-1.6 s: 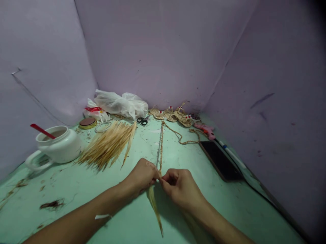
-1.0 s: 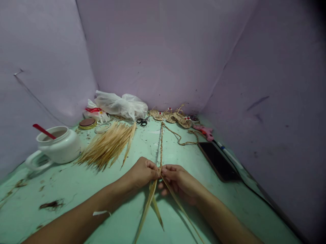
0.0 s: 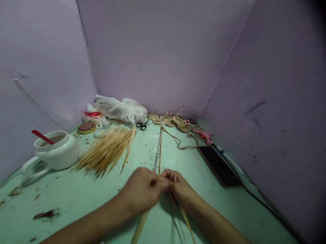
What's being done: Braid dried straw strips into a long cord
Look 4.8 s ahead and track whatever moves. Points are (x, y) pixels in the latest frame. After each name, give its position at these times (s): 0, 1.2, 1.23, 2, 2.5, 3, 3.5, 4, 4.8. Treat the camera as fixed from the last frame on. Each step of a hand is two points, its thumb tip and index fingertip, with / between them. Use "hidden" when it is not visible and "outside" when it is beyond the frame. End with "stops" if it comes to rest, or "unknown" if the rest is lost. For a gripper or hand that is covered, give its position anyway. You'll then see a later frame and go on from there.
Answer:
left hand: (162, 186)/(157, 194) (159, 186)/(155, 194) (159, 186)/(155, 194) (158, 186)/(154, 193) (160, 196)/(157, 204) (164, 182)/(160, 187) (156, 190)/(155, 193) (158, 190)/(159, 193) (162, 206)/(158, 215)
right hand: (156, 179)/(162, 182) (162, 195)/(161, 200) (162, 197)/(161, 200) (158, 183)/(164, 188) (157, 182)/(160, 186) (156, 179)/(160, 184) (164, 187)/(165, 193) (162, 189)/(164, 198) (157, 186)/(161, 188)

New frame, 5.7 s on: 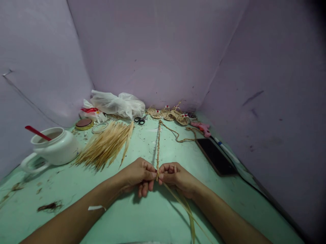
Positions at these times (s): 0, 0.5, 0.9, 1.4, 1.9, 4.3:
braided straw cord: (158, 153) (159, 152) (159, 154) (160, 155) (160, 154) (199, 141)
left hand: (160, 177)/(159, 184) (159, 176)/(159, 183) (154, 179)/(153, 184) (155, 183)/(154, 187) (160, 181)/(156, 186) unknown
right hand: (158, 178)/(160, 178) (158, 174)/(160, 177) (159, 179)/(160, 181) (161, 193)/(163, 201) (170, 160)/(173, 165) (197, 99)/(197, 100)

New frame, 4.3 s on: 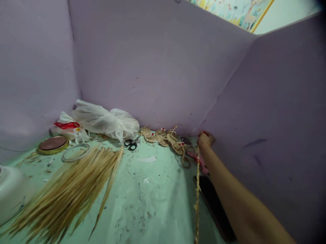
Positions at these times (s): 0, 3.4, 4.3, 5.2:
braided straw cord: (198, 180) (158, 155) (143, 164) (155, 150)
right hand: (198, 131)/(196, 130) (156, 158)/(152, 158) (143, 162)/(145, 165) (157, 147)/(156, 147)

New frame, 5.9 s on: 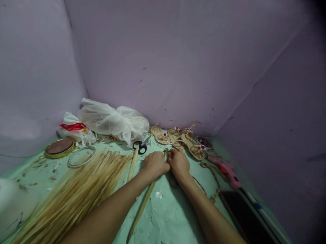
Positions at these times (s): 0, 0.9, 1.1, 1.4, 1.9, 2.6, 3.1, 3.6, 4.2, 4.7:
braided straw cord: (168, 154) (169, 166) (174, 160) (171, 160) (168, 157) (168, 157) (167, 156) (169, 156) stops
right hand: (171, 153)/(170, 154) (175, 182)/(170, 185) (186, 172)/(183, 175) (178, 169)/(179, 166) (169, 159)/(168, 157) (167, 161)/(167, 162) (166, 161)/(169, 163) (168, 163)/(169, 165) (166, 162)/(167, 165) (170, 166)/(169, 170)

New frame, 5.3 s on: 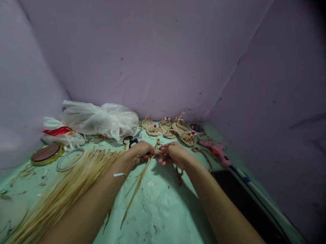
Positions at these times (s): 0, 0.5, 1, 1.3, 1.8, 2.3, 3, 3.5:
left hand: (156, 154)/(153, 154) (156, 155)/(154, 156) (166, 172)/(166, 165) (155, 151)/(156, 153) (158, 156)/(158, 157) (157, 156)/(155, 156) (156, 157)/(157, 157) (155, 157)/(153, 157)
right hand: (161, 151)/(159, 149) (157, 154)/(160, 154) (160, 156)/(162, 156) (160, 154)/(162, 156) (163, 157)/(161, 157) (157, 158)/(159, 159) (158, 155)/(158, 156) (158, 156)/(158, 157)

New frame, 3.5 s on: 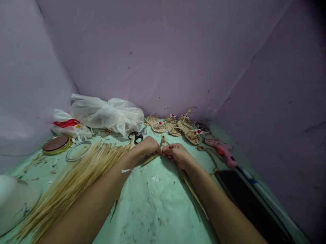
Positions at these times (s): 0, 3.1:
right hand: (163, 152)/(163, 153) (125, 73)/(122, 73)

